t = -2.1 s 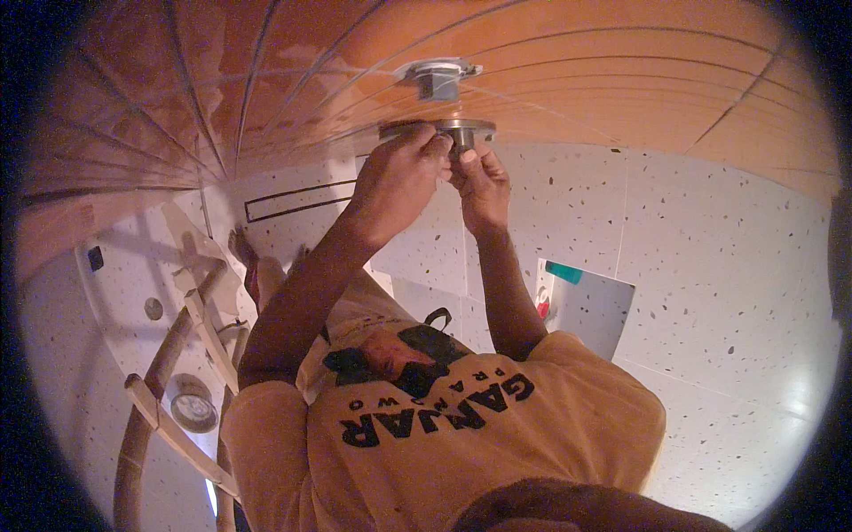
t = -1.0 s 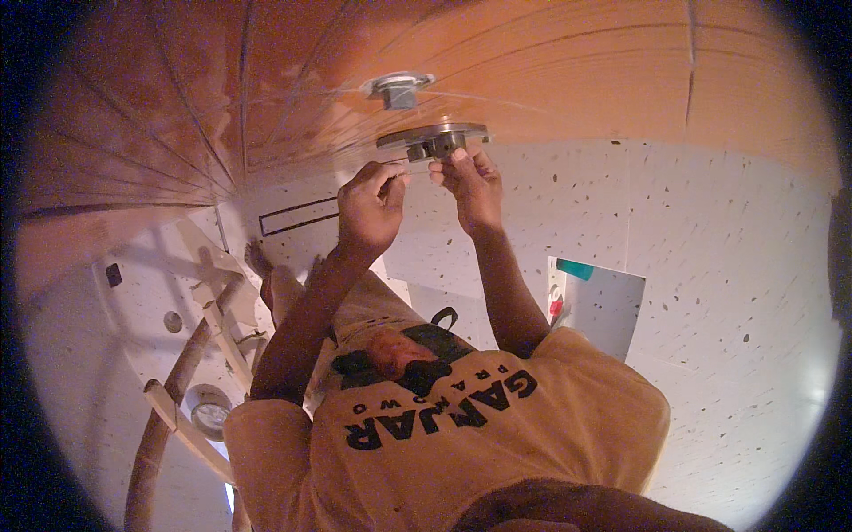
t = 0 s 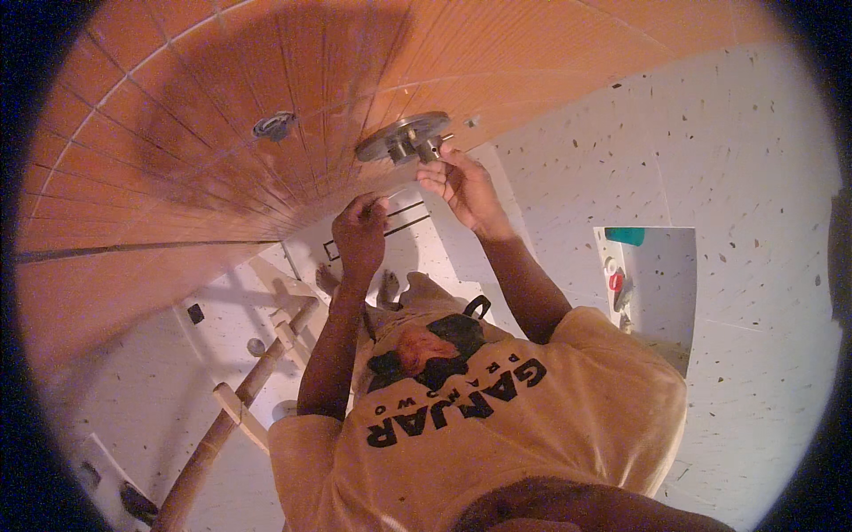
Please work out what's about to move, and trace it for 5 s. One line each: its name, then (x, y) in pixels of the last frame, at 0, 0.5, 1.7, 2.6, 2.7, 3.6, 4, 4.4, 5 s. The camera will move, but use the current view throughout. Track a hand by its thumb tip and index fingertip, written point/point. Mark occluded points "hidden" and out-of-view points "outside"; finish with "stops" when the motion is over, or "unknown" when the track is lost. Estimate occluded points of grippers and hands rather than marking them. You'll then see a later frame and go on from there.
small hex key: (387, 198) hidden hidden (399, 204) (405, 206) (411, 147) (422, 145) (434, 167) (436, 158)
left hand: (382, 205)/(383, 199) (373, 207)/(375, 206) (368, 203)/(369, 199) (393, 202)/(390, 196) (403, 199)/(399, 195) (400, 138)/(402, 141) (407, 137)/(413, 144) (404, 144)/(414, 149) (397, 149)/(405, 148)
right hand: (448, 147)/(434, 151) (433, 144)/(415, 147) (411, 140)/(397, 142) (405, 205)/(397, 206) (411, 207)/(403, 207) (414, 150)/(407, 142) (427, 153)/(424, 145) (452, 163)/(448, 155) (452, 160)/(448, 156)

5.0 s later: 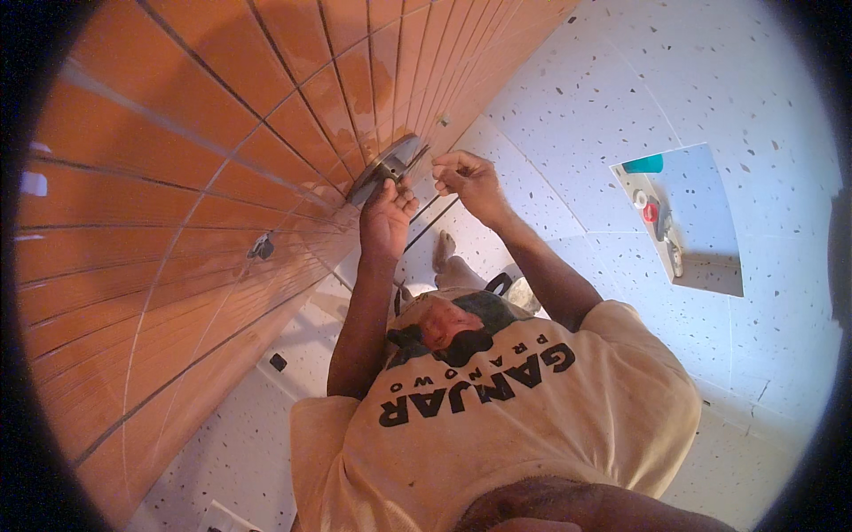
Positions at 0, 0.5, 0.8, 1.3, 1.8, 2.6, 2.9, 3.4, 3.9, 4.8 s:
round metal shower knob: (383, 177) (383, 176) (382, 177) (386, 175) (382, 177) (389, 171) (393, 172) (396, 172) (402, 169) hidden
small hex key: (425, 174) (421, 178) (428, 171) (433, 157) (429, 159) (432, 182) (429, 180) (407, 180) hidden hidden
left hand: (385, 182)/(393, 177) (396, 173)/(399, 175) (392, 177)/(397, 175) (404, 173)/(407, 176) (389, 178)/(395, 177) (392, 178)/(406, 170) (393, 180)/(410, 171) (400, 179)/(409, 171) (401, 184)/(411, 168) (407, 174)/(426, 162)
right hand: (440, 170)/(435, 167) (433, 177)/(428, 175) (438, 179)/(432, 176) (446, 170)/(439, 163) (444, 168)/(434, 163) (447, 184)/(441, 181) (438, 196)/(440, 189) (419, 189)/(418, 180) (401, 189)/(404, 177) (409, 183)/(411, 172)

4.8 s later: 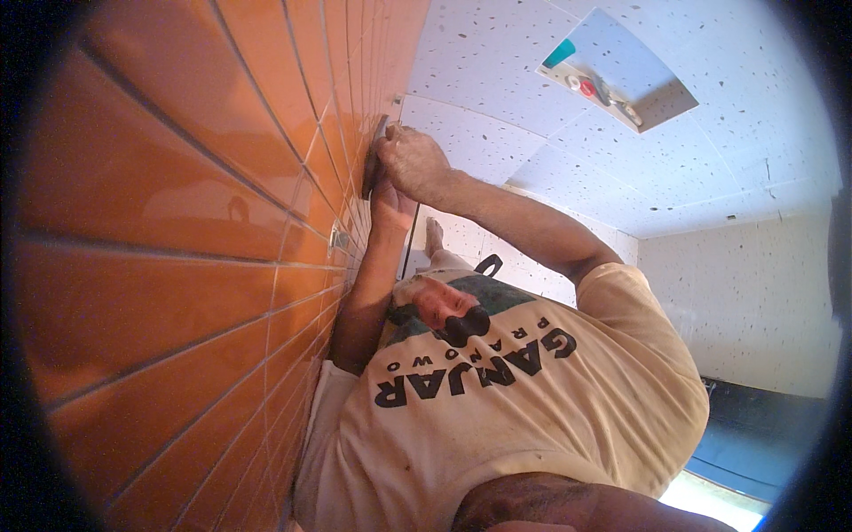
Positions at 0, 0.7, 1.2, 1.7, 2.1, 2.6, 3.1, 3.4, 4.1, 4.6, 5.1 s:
right hand: (394, 163)/(391, 153) (389, 160)/(387, 152) (393, 155)/(401, 151) (380, 150)/(380, 156) (387, 153)/(391, 152) (386, 146)/(395, 144) (394, 165)/(389, 147) (400, 160)/(397, 148) (399, 157)/(394, 144) (387, 158)/(400, 155) (395, 158)/(403, 151)

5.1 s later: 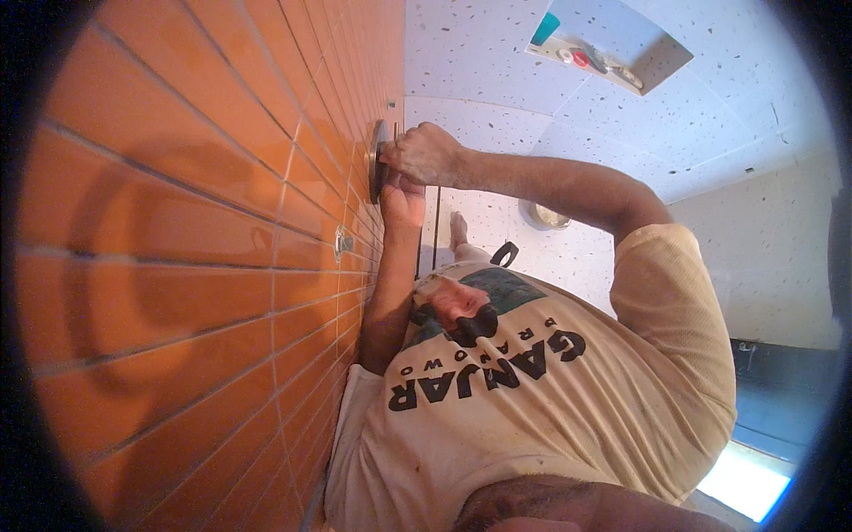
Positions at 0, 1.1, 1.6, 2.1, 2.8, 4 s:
right hand: (396, 164)/(403, 155) (393, 159)/(406, 154) (392, 161)/(395, 154) (395, 164)/(394, 160) (380, 153)/(396, 154) (396, 165)/(397, 153)

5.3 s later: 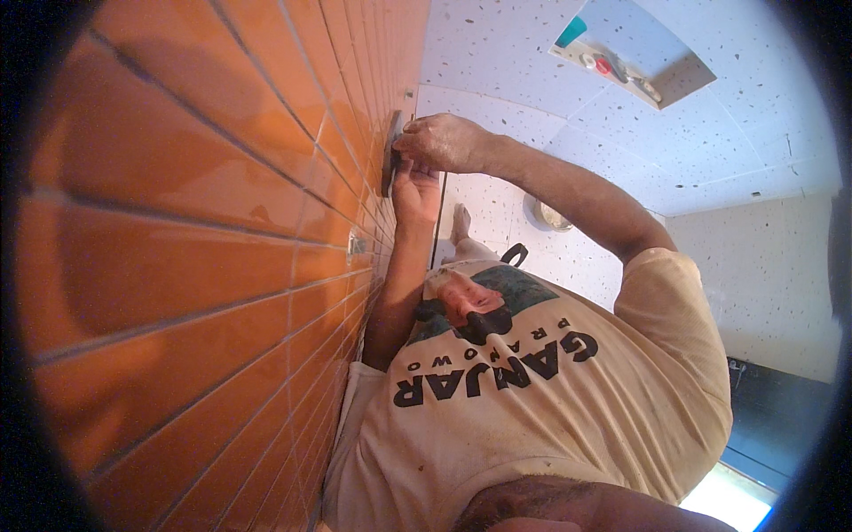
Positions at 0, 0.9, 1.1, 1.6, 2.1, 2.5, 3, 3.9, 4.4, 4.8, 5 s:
round metal shower knob: hidden hidden hidden (407, 152) (424, 157) (434, 162) (431, 174) (425, 169) stops
small hex key: hidden hidden hidden hidden (439, 162) (453, 170) (450, 180) (445, 175) stops
left hand: (408, 158)/(404, 140) (401, 155)/(402, 140) (398, 154)/(403, 140) (412, 159)/(415, 150) (436, 169)/(424, 150) (446, 175)/(425, 151) (446, 186)/(418, 157) (438, 181)/(417, 156) stops
right hand: (414, 157)/(413, 150) (403, 159)/(409, 149) (397, 153)/(411, 148) (414, 155)/(423, 152) (447, 170)/(447, 168) (463, 176)/(461, 175) (462, 186)/(457, 186) (456, 181)/(454, 179) stops

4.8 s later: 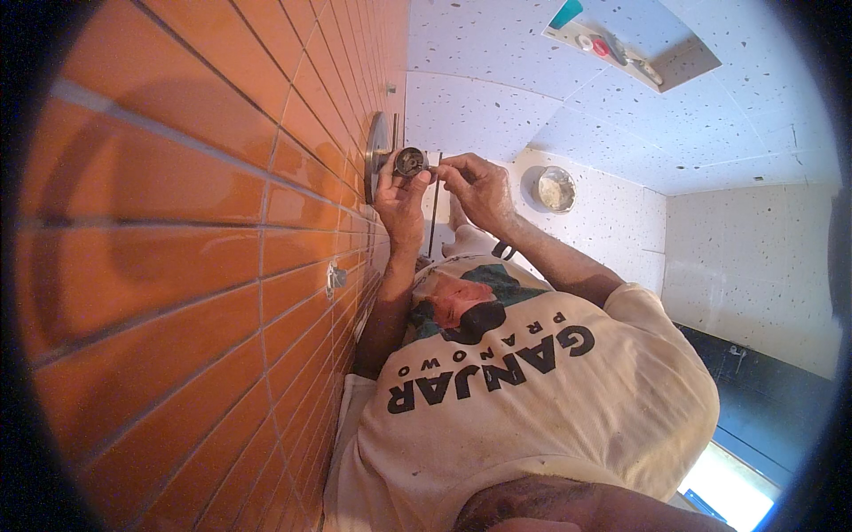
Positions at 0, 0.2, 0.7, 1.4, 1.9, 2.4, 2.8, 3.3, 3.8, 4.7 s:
right hand: (444, 170)/(443, 170) (443, 170)/(440, 172) (453, 163)/(438, 165) (447, 178)/(444, 167) (450, 171)/(442, 172) (451, 170)/(454, 166) (450, 178)/(451, 175) (450, 176)/(438, 169) (443, 176)/(435, 168) (435, 169)/(426, 160)

